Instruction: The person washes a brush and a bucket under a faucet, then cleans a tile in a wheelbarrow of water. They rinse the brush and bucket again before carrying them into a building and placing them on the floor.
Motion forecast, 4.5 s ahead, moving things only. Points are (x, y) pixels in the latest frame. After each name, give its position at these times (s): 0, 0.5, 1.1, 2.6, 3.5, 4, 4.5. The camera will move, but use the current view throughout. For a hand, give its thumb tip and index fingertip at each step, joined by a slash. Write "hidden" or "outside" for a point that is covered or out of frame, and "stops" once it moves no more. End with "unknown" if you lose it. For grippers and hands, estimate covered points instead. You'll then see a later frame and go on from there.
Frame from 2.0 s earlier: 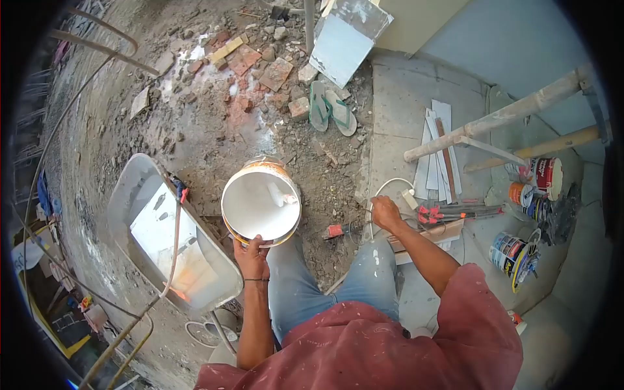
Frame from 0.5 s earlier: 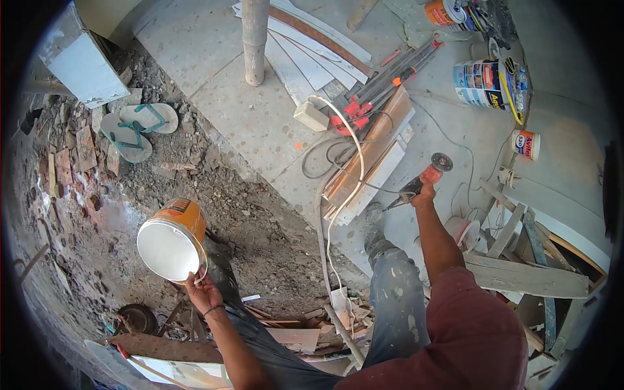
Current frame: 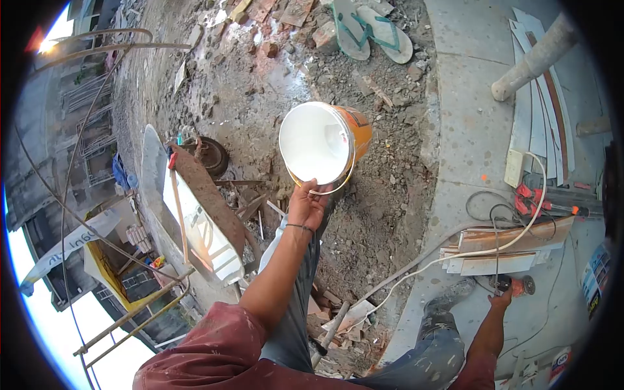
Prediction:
orange paint bucket with white interior: (324, 144) (237, 133) (215, 122) stops
white-handled paintbrush: hidden (238, 125) (212, 119) (209, 118) (210, 115) (215, 115) (215, 112)
left hand: (313, 180)/(314, 177) (236, 150)/(237, 154) (215, 133)/(218, 141) (207, 121)/(208, 118) (209, 125)/(208, 117) (203, 131)/(217, 123) (212, 118)/(216, 114)
right hand: (514, 284)/(506, 283) (446, 264)/(460, 254) (193, 104)/(194, 103) (206, 120)/(207, 123) (209, 118)/(212, 117) stops

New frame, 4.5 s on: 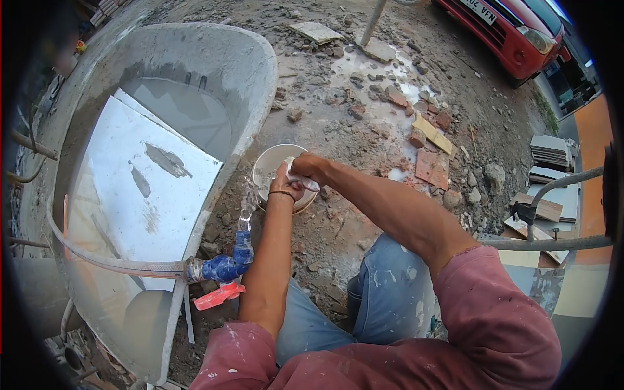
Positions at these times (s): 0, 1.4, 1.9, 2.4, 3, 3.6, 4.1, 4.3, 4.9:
white-handled paintbrush: (299, 178) (286, 170) (281, 170) (272, 166) (275, 170) (289, 167) (292, 169) (292, 168) (297, 175)
left hand: (281, 159)/(289, 162) (277, 152)/(295, 157) (258, 157)/(276, 153) (275, 158)/(279, 159) (262, 155)/(277, 160) (281, 154)/(286, 151) (278, 156)/(281, 157) (263, 159)/(276, 153) (259, 152)/(274, 157)
right hand: (292, 170)/(290, 173) (302, 182)/(294, 180) (291, 189)/(295, 185) (281, 185)/(282, 178) (290, 181)/(295, 177) (291, 168)/(291, 175) (294, 169)/(297, 176) (293, 168)/(296, 176) (296, 174)/(296, 179)

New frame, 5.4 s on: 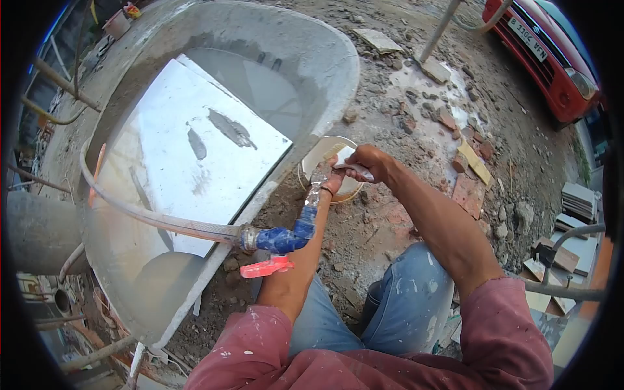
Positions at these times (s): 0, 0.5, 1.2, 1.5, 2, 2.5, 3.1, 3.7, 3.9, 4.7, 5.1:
orange paint bucket with white interior: (332, 169) (332, 169) (332, 169) (332, 169) (341, 170) (346, 172) (333, 168) (338, 169) (338, 169) (339, 170) (341, 173)
white-handled paintbrush: (349, 162) (348, 165) (345, 170) (349, 164) (351, 153) (331, 173) (300, 202) (304, 197) (304, 200) (308, 207) (309, 215)
left hand: (336, 155)/(343, 152) (331, 160)/(347, 158) (315, 142)/(327, 152) (336, 147)/(333, 150) (326, 183)/(313, 181) (324, 161)/(330, 158) (312, 186)/(312, 192) (318, 180)/(319, 186) (316, 180)/(319, 187) (317, 179)/(319, 185) (317, 184)/(319, 190)
right hand: (348, 161)/(344, 166) (349, 157)/(344, 168) (348, 168)/(346, 172) (351, 167)/(350, 172) (366, 164)/(368, 165) (349, 163)/(355, 176) (319, 182)/(317, 179) (329, 188)/(330, 185) (325, 181)/(323, 178) (320, 170)/(319, 168) (333, 191)/(331, 189)

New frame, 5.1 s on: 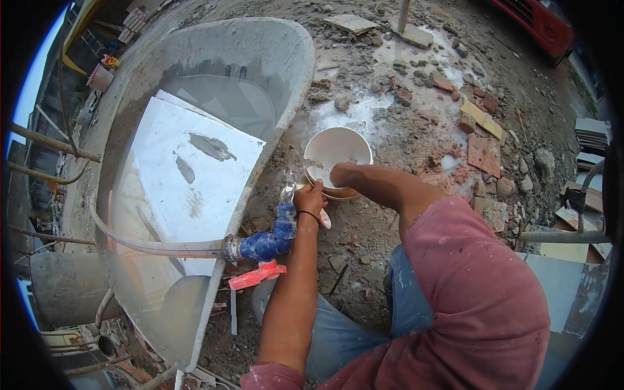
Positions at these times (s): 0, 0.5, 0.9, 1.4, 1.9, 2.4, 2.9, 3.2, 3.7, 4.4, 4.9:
orange paint bucket with white interior: (338, 163) (342, 171) (344, 172) (343, 169) (343, 169) (342, 170) (337, 174) (326, 177) (322, 131) (323, 171) (338, 170)
white-handled paintbrush: (320, 214) (317, 205) (318, 204) (320, 205) (320, 206) (316, 203) (302, 198) (284, 188) (308, 200) (310, 213) (323, 216)
left hand: (320, 180)/(324, 185) (314, 175)/(319, 182) (315, 175)/(321, 182) (315, 174)/(322, 181) (314, 174)/(320, 181) (314, 175)/(318, 182) (312, 172)/(322, 187) (288, 171)/(306, 179) (277, 177)/(286, 179) (284, 186)/(298, 198) (318, 183)/(322, 196)
right hand: (343, 184)/(341, 181) (347, 186)/(342, 183) (345, 189)/(343, 186) (343, 179)/(341, 177) (343, 176)/(338, 172) (344, 184)/(340, 181) (346, 209)/(344, 190) (345, 192)/(338, 183) (358, 116)/(348, 116) (331, 184)/(333, 176) (348, 207)/(355, 194)

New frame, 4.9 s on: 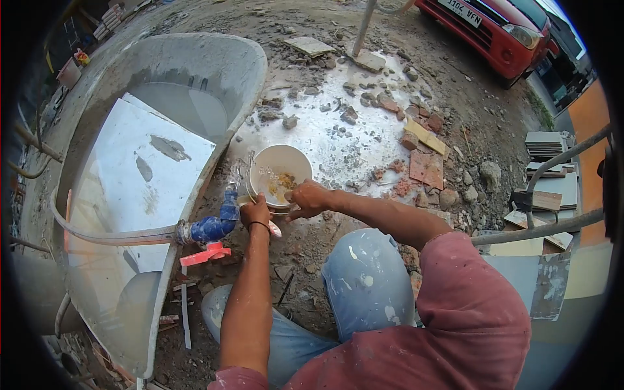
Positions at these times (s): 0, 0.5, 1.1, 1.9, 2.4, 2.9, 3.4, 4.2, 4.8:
orange paint bucket with white interior: (281, 177) (295, 178) (278, 181) (285, 189) (290, 191) (289, 194) (282, 189) (287, 189) (290, 194)
white-handled paintbrush: (267, 223) (270, 214) (260, 220) (257, 218) (255, 213) (258, 215) (239, 193) (247, 199) (270, 235)
left hand: (263, 191)/(267, 204) (282, 199)/(277, 206) (262, 200)/(259, 203) (265, 207)/(261, 211) (266, 203)/(260, 205) (265, 202)/(260, 206) (263, 197)/(255, 199) (265, 199)/(257, 200) (267, 204)/(261, 206)
right hand: (291, 214)/(298, 202) (275, 181)/(271, 177) (281, 208)/(281, 200) (298, 205)/(296, 197) (268, 202)/(269, 203) (287, 211)/(286, 207) (288, 201)/(289, 196) (276, 188)/(275, 177) (279, 195)/(278, 193)

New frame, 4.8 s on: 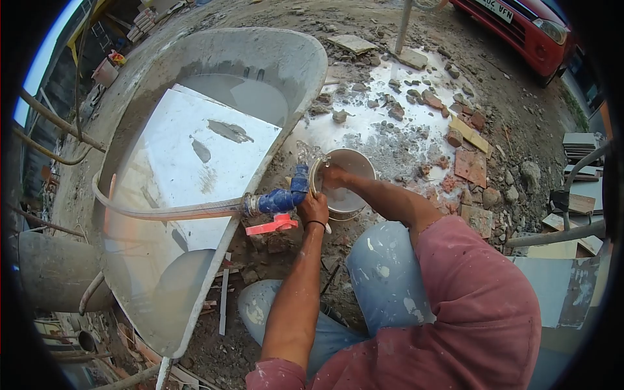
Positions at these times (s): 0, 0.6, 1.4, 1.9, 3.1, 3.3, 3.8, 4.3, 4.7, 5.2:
orange paint bucket with white interior: (343, 183) (343, 181) (343, 157) (370, 121) (333, 183) (339, 177) (332, 173) (337, 174) (324, 170) (308, 200)
white-handled paintbrush: (322, 222) (323, 217) (293, 197) (324, 176) (337, 186) (336, 179) (341, 174) (344, 176) (337, 166) hidden
left hand: (321, 192)/(313, 194) (319, 188)/(317, 199) (278, 179)/(287, 181) (318, 164)/(315, 160) (332, 175)/(334, 170) (330, 166)/(335, 163) (305, 186)/(300, 195) (337, 193)/(345, 196) (324, 190)/(334, 191) (320, 183)/(333, 183)
right hand: (330, 186)/(329, 184) (329, 201)/(343, 200) (369, 151)/(358, 150) (396, 142)/(380, 133) (364, 197)/(356, 197) (367, 195)/(359, 194) (354, 198)/(352, 196) (362, 198)/(359, 194) (352, 194)/(347, 191) (358, 186)/(348, 178)

